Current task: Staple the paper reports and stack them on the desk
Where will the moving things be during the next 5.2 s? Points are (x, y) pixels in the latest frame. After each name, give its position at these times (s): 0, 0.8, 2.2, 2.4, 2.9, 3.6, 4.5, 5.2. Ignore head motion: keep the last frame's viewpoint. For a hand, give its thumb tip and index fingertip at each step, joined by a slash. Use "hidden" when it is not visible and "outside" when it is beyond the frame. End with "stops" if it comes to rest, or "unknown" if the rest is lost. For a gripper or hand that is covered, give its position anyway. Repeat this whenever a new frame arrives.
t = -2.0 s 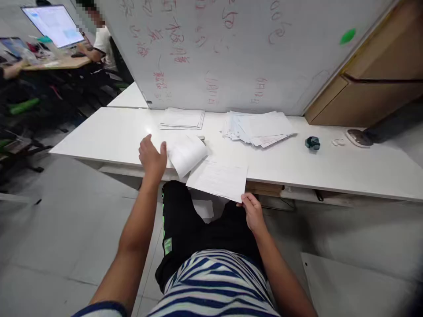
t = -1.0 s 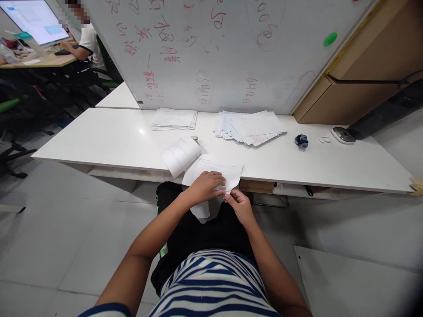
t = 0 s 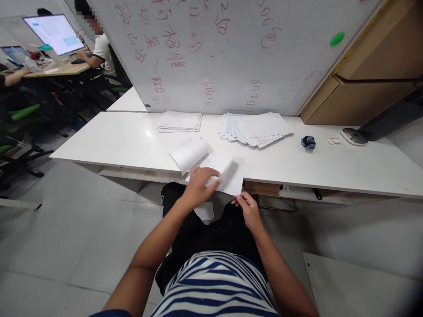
white paper report: (215, 173) (216, 202) (231, 158) (227, 154) (224, 156) (224, 155) (228, 151) (228, 149)
beige stapler: (195, 140) (195, 140) (195, 140) (195, 140) (190, 142) stops
left hand: (217, 180)/(217, 176) (196, 193)/(199, 195) (214, 161)/(217, 160) (209, 153)/(209, 147) (193, 133)/(192, 132) (195, 135)/(194, 133) (195, 137)/(189, 132) (197, 138)/(195, 140)
right hand: (239, 195)/(235, 198) (240, 202)/(236, 199) (244, 162)/(244, 159) (243, 159)/(242, 155) (239, 154)/(239, 156) (236, 154)/(236, 154) (241, 152)/(241, 151) (244, 151)/(244, 150)

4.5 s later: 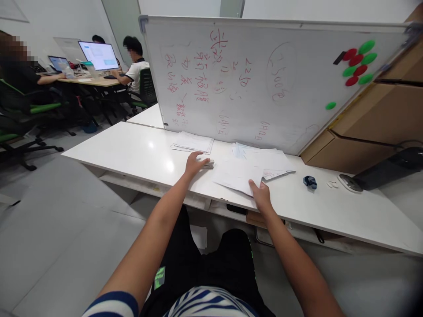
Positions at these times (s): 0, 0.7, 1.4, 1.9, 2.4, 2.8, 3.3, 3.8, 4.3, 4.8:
white paper report: (239, 178) (239, 176) (197, 132) (195, 137) (194, 141) stops
white paper report: (270, 160) (270, 160) (270, 160) (270, 160) (267, 160) (268, 159) (261, 157) (236, 191) (245, 184) (232, 184)
left hand: (209, 159)/(204, 154) (211, 161)/(208, 162) (216, 167)/(210, 166) (215, 166)/(209, 166) (215, 165)/(208, 165) (215, 165)/(208, 165) (212, 160)/(207, 159) (222, 199)/(223, 196) (218, 188)/(221, 185) (217, 187)/(217, 184)
right hand: (251, 180)/(250, 180) (254, 181)/(253, 179) (208, 133)/(209, 135) unknown

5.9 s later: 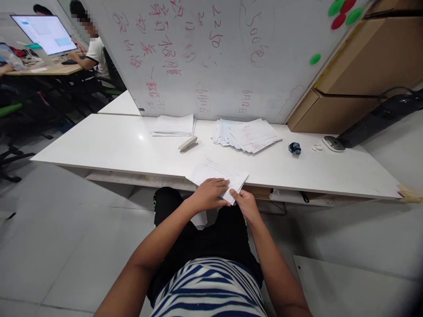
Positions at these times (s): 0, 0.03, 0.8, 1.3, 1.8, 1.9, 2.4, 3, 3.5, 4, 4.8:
white paper report: (217, 179) (217, 179) (218, 178) (219, 178) (219, 177) (219, 177) (215, 177) (217, 178) (214, 180) (206, 181) (206, 180)
left hand: (230, 206)/(232, 189) (230, 206)/(231, 190) (230, 200)/(230, 190) (229, 203)/(231, 192) (227, 199)/(227, 196) (228, 197)/(228, 194) (236, 187)/(236, 185) (234, 187)/(235, 186) (206, 175)/(204, 181) (225, 185)/(224, 185) (226, 186)/(225, 186)
right hand: (231, 190)/(230, 197) (231, 190)/(231, 197) (235, 189)/(234, 198) (234, 197)/(227, 200) (232, 196)/(230, 205) (234, 195)/(230, 203) (243, 194)/(233, 183) (244, 195)/(235, 183) (231, 193)/(223, 196) (238, 195)/(224, 185) (234, 197)/(225, 184)

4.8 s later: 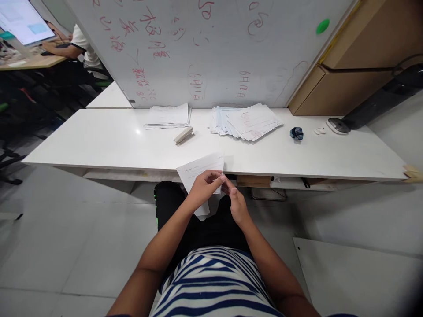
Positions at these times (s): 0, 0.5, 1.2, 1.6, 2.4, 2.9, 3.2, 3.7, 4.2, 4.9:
left hand: (224, 178)/(223, 178) (223, 179)/(223, 178) (223, 179)/(223, 176) (225, 183)/(224, 180) (220, 183)/(220, 184) (220, 184)/(220, 184) (219, 182)/(219, 182) (222, 186)/(220, 182) (153, 163)/(151, 164) (217, 195)/(219, 188)
right hand: (233, 189)/(223, 176) (233, 188)/(224, 176) (226, 189)/(226, 173) (224, 190)/(228, 173) (225, 189)/(220, 184) (222, 190)/(220, 183) (218, 197)/(220, 181) (219, 191)/(221, 178) (232, 190)/(240, 178) (223, 181)/(221, 176)

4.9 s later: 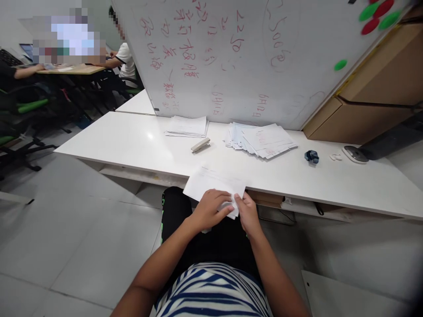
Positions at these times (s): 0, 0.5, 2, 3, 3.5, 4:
white paper report: (215, 188) (230, 153) (232, 156) stops
left hand: (231, 207)/(234, 200) (210, 162)/(211, 158) (203, 139)/(205, 137) stops
right hand: (237, 193)/(234, 188) (247, 166)/(247, 161) (243, 159)/(246, 157) stops

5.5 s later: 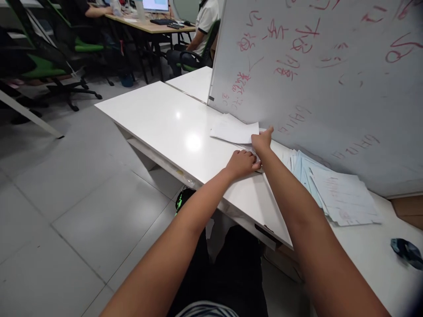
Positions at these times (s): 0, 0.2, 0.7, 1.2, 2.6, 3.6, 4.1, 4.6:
paper report with red writing: (344, 197) (344, 197) (344, 197) (338, 191) (298, 222) (290, 221) (291, 238) (294, 239)
left hand: (260, 163)/(253, 165) (256, 160)/(252, 163) (254, 157)/(251, 162) (253, 157)/(251, 161) (313, 256)/(303, 237) (275, 210)/(266, 186) (293, 288)/(303, 267) (296, 281)/(298, 260)
right hand: (249, 133)/(259, 123) (278, 155)/(282, 142) (316, 200)/(326, 193) (314, 185)/(331, 182) (285, 262)/(277, 243) (313, 276)/(302, 276) (303, 273)/(291, 280) (298, 287)/(293, 274)

